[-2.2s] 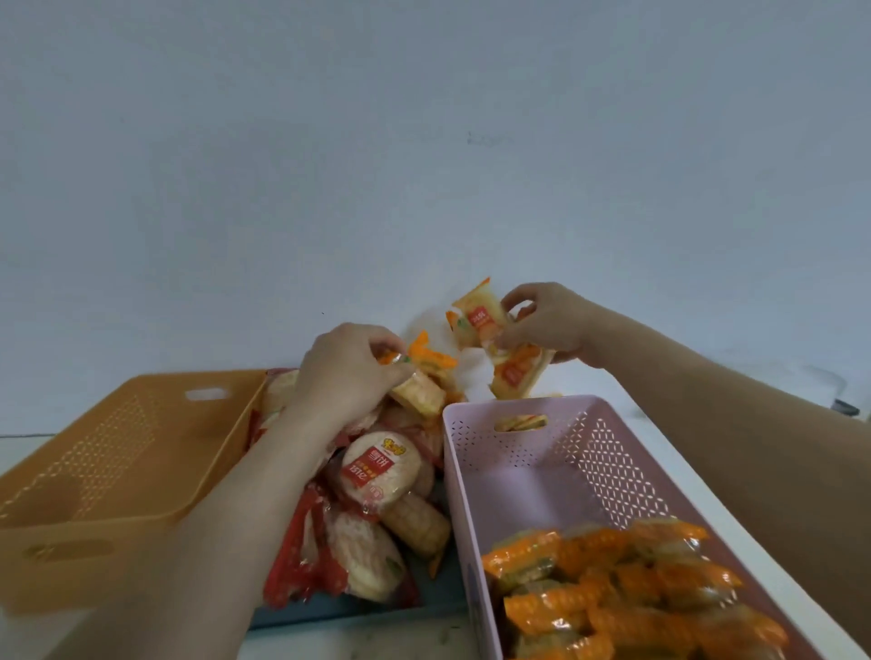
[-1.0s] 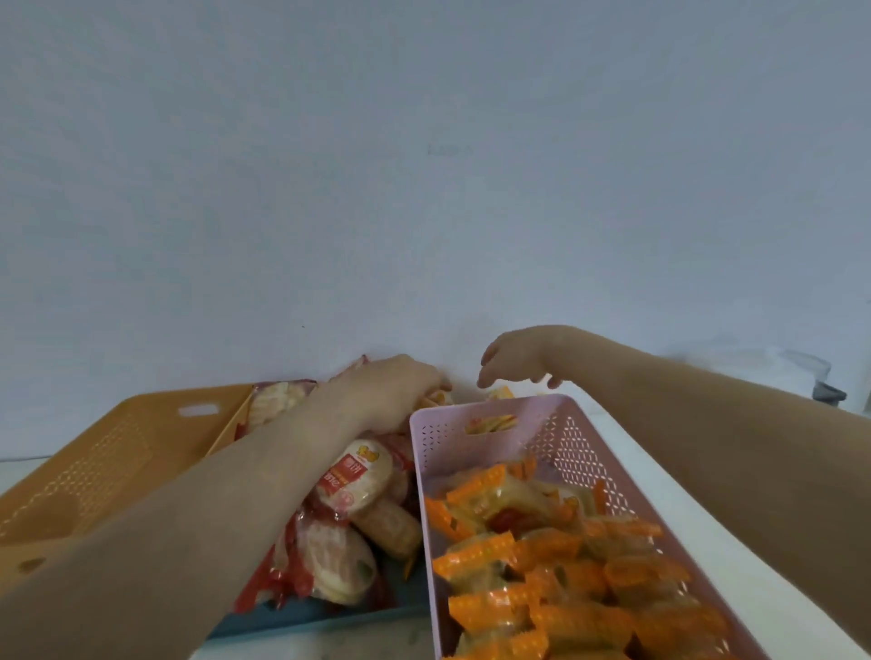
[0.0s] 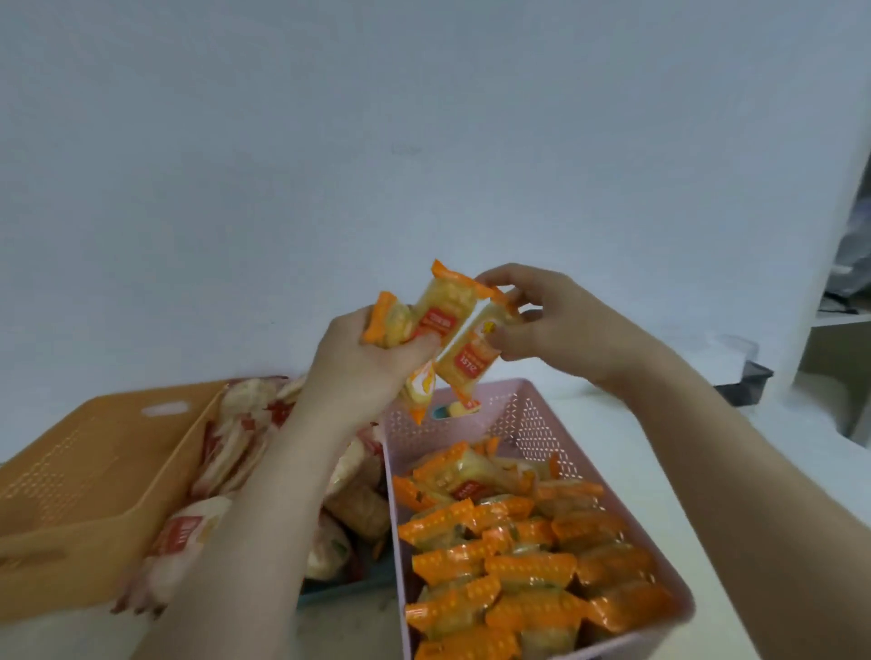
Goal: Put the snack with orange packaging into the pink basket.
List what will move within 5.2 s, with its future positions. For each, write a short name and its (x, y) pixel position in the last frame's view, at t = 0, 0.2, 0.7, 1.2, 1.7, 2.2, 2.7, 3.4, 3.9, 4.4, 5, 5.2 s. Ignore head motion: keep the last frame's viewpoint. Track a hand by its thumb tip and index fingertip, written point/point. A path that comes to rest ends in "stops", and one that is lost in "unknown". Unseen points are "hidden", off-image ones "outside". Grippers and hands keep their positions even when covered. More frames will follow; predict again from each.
orange snack packet: (452, 471) (452, 471) (452, 471) (442, 482) (433, 493) (440, 477) (434, 509) (434, 496) stops
bunch of orange snack packets: (442, 333) (485, 388) (502, 430) (470, 454) (479, 441) (479, 441) (479, 441) hidden hidden hidden hidden hidden
orange snack packet: hidden hidden hidden hidden (503, 466) (496, 473) (492, 480) (509, 485) stops
orange snack packet: hidden hidden hidden hidden hidden hidden hidden (507, 431) (485, 396) (392, 370) (407, 404) (405, 399)
left hand: (437, 334)/(430, 336) (485, 393)/(463, 383) (473, 438)/(477, 388) (454, 468)/(439, 471) (435, 502)/(449, 468) (439, 455)/(456, 445) (419, 480)/(438, 502) (418, 465)/(438, 469) (444, 414)/(441, 405) (417, 371)/(398, 333) (444, 385)/(417, 361) (437, 380)/(416, 355)
right hand: (487, 336)/(466, 296) (481, 383)/(472, 351) (503, 416)/(472, 359) (455, 460)/(438, 451) (515, 427)/(481, 417) (517, 452)/(491, 460) (520, 456)/(489, 471) (530, 437)/(499, 419) (502, 395)/(483, 354) (466, 413)/(452, 415) (436, 459)/(445, 443) (440, 430)/(485, 435)

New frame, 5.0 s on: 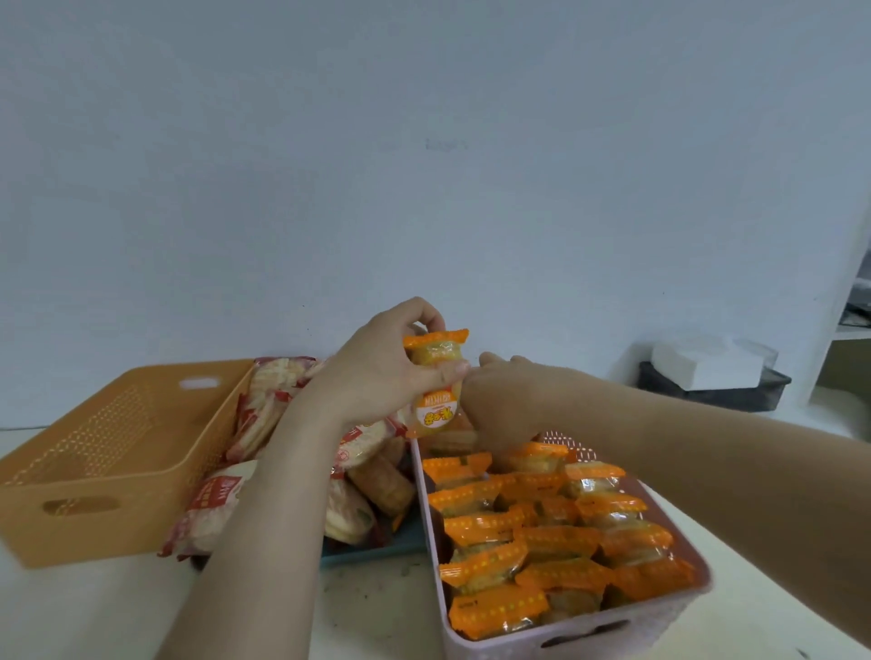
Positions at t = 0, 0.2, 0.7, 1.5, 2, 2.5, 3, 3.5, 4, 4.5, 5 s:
orange snack packet: (435, 381) (433, 377) (453, 414) (449, 441) (449, 445) (438, 420) (445, 437) (445, 438) (445, 439) (450, 443) (455, 448)
orange snack packet: hidden (494, 423) (511, 374) (451, 406) (466, 420) hidden hidden hidden hidden hidden hidden
orange snack packet: hidden hidden hidden hidden (490, 430) (490, 407) (469, 402) (507, 435) hidden hidden hidden
orange snack packet: hidden hidden hidden hidden hidden (527, 425) (527, 406) (527, 384) (486, 410) stops
left hand: (474, 362)/(448, 340) (466, 359)/(448, 334) (479, 415)/(464, 384) (451, 413)/(463, 375) (473, 430)/(463, 423) (445, 402)/(454, 377) (476, 402)/(472, 381) (498, 430)/(497, 427) (470, 404)/(473, 392) (477, 406)/(479, 395) (474, 403)/(481, 403)
right hand: (459, 437)/(467, 424) (465, 408)/(507, 416) (519, 340)/(525, 357) (457, 412)/(441, 387) (476, 440)/(478, 419) (486, 396)/(454, 348) (468, 413)/(448, 372) (520, 364)/(499, 342) (482, 414)/(464, 390) (520, 424)/(508, 402) (517, 434)/(496, 398)

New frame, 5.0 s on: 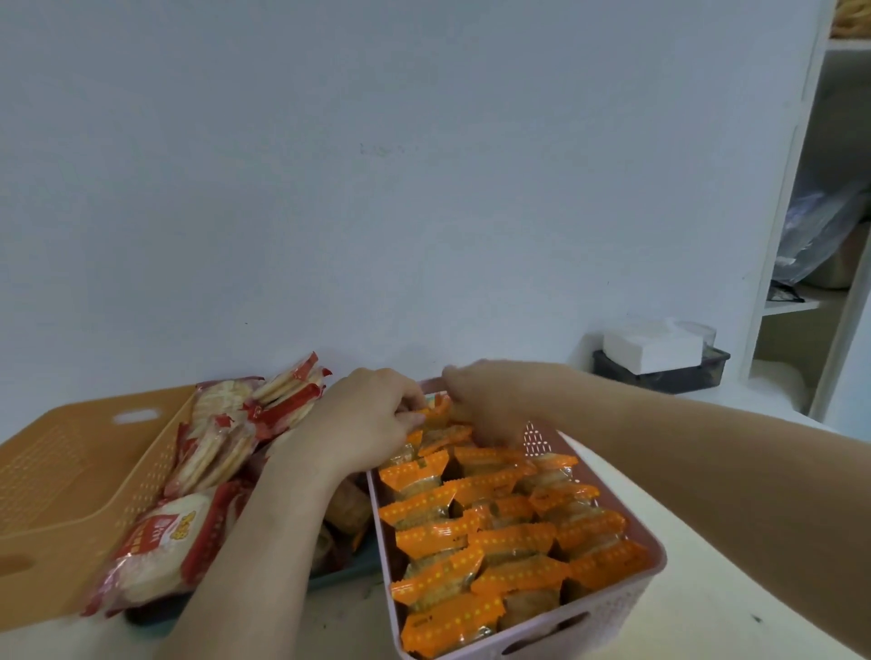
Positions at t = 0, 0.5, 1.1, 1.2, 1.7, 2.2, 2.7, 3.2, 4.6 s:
orange snack packet: (435, 414) (451, 418) (445, 421) (442, 421) (430, 412) (457, 435) stops
left hand: (426, 408)/(434, 407) (443, 404)/(445, 429) (465, 428)/(460, 389) (465, 428)/(454, 389) (449, 420)/(459, 398) (381, 396)/(379, 369) (377, 459)/(392, 449) (283, 460)/(294, 427) (415, 399)/(409, 375)
right hand: (474, 434)/(451, 400) (454, 393)/(434, 386) (462, 392)/(444, 368) (464, 405)/(471, 402) (458, 465)/(455, 446) (526, 418)/(501, 403) (554, 435)/(524, 422) (317, 410)/(317, 399) (467, 400)/(467, 378)

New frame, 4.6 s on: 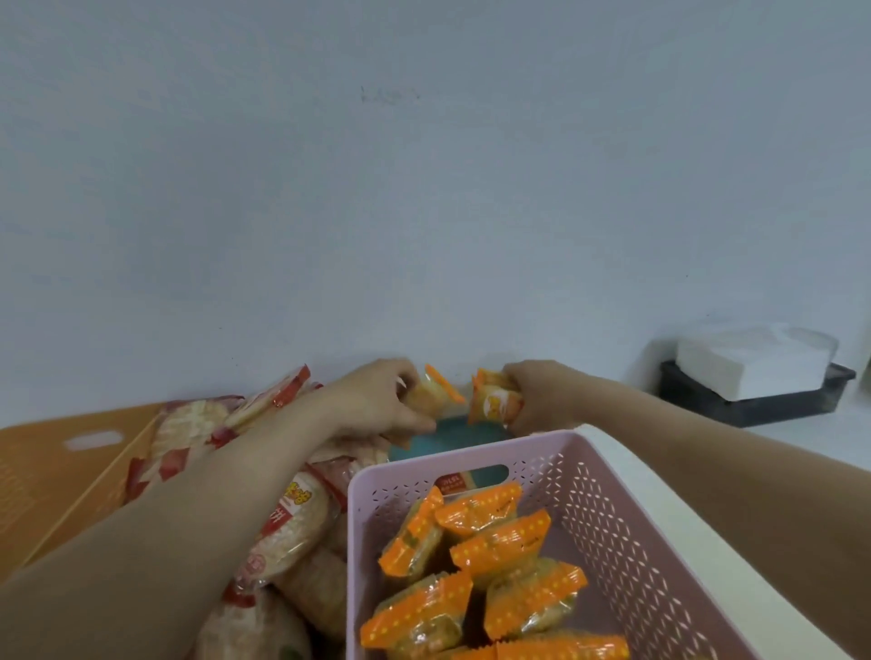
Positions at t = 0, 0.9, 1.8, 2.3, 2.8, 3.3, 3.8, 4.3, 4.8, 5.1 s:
orange snack packet: (426, 400) (494, 420) (486, 497) (584, 423) (611, 518) (625, 596) stops
orange snack packet: (495, 399) (669, 549) (665, 651) outside stops
orange snack packet: hidden hidden hidden hidden hidden hidden hidden (464, 455) (530, 346) (582, 487)
left hand: (434, 430)/(426, 396) (549, 396)/(496, 371) (546, 473)/(483, 477) (620, 432)/(584, 383) (550, 502)/(554, 451) (571, 626)/(553, 501) (433, 463)/(423, 453) (460, 487)/(455, 460) (460, 362)/(480, 359) (504, 549)/(511, 484)
right hand: (501, 430)/(501, 399) (617, 563)/(564, 474) outside/(571, 529) (637, 546)/(636, 482) (602, 507)/(570, 495) (568, 545)/(554, 522) (490, 461)/(467, 438) (474, 489)/(447, 454) (538, 320)/(523, 282) (572, 458)/(551, 408)

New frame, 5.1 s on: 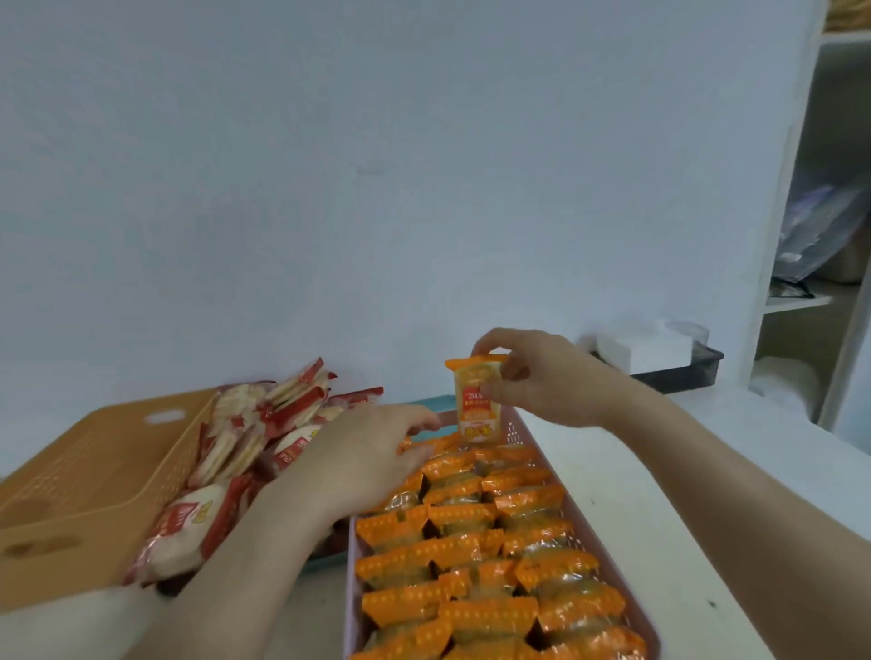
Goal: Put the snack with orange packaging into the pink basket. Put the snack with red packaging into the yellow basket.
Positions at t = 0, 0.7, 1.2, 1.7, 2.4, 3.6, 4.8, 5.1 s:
pink perforated basket: (487, 558) (487, 558) (480, 556) (565, 436) (565, 423) (555, 412) (565, 420) (565, 417)
orange snack packet: (478, 399) (488, 440) (488, 440) hidden hidden hidden hidden hidden
orange snack packet: (333, 492) (333, 492) (333, 492) (333, 492) (333, 492) (343, 496) (542, 353) (579, 348)
red-edged round rice cracker packet: (297, 449) (297, 449) (297, 449) (297, 449) (297, 449) (316, 448) (331, 455) (331, 455)
left hand: (441, 440)/(450, 411) (402, 423)/(411, 406) (366, 555)/(396, 593) (480, 420)/(497, 463) (503, 395)/(513, 421) (318, 474)/(290, 423) (513, 395)/(502, 432) (503, 390)/(502, 414)
right hand: (475, 386)/(466, 362) (500, 412)/(496, 390) (560, 523)/(552, 555) (661, 400)/(641, 420) (633, 381)/(612, 390) (334, 484)/(350, 431) (524, 376)/(538, 351) (561, 361)/(573, 339)

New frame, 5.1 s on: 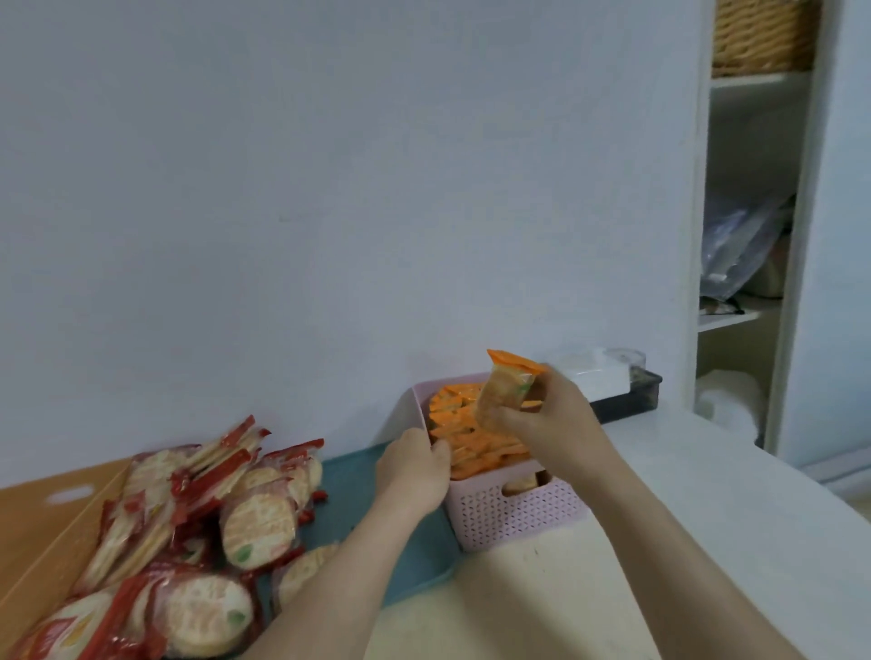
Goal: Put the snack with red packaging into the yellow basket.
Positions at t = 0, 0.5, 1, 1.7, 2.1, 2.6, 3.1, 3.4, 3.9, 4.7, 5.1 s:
pink perforated basket: (501, 463) (509, 537) outside (465, 658) (465, 658) (465, 658) (465, 658) (465, 658) (462, 658) (533, 474) (510, 457)
orange snack packet: (505, 392) (508, 397) (427, 435) (469, 407) (411, 418) (372, 495) (378, 505) (389, 502) (354, 518) hidden hidden
left hand: (438, 438)/(438, 464) (406, 509)/(416, 542) outside (385, 484)/(416, 444) (378, 515)/(410, 449) (335, 476)/(360, 477) (368, 495)/(374, 498) (413, 483)/(406, 481) (336, 579)/(347, 583) (447, 469)/(465, 490) (447, 441)/(452, 467)
right hand: (485, 408)/(498, 382) (503, 379)/(505, 363) (432, 438)/(448, 406) (483, 397)/(486, 358) (417, 415)/(414, 382) (355, 504)/(364, 488) (453, 459)/(437, 455) (467, 463)/(463, 469) (513, 530)/(521, 567) (614, 420)/(586, 436) (589, 422)/(559, 414)

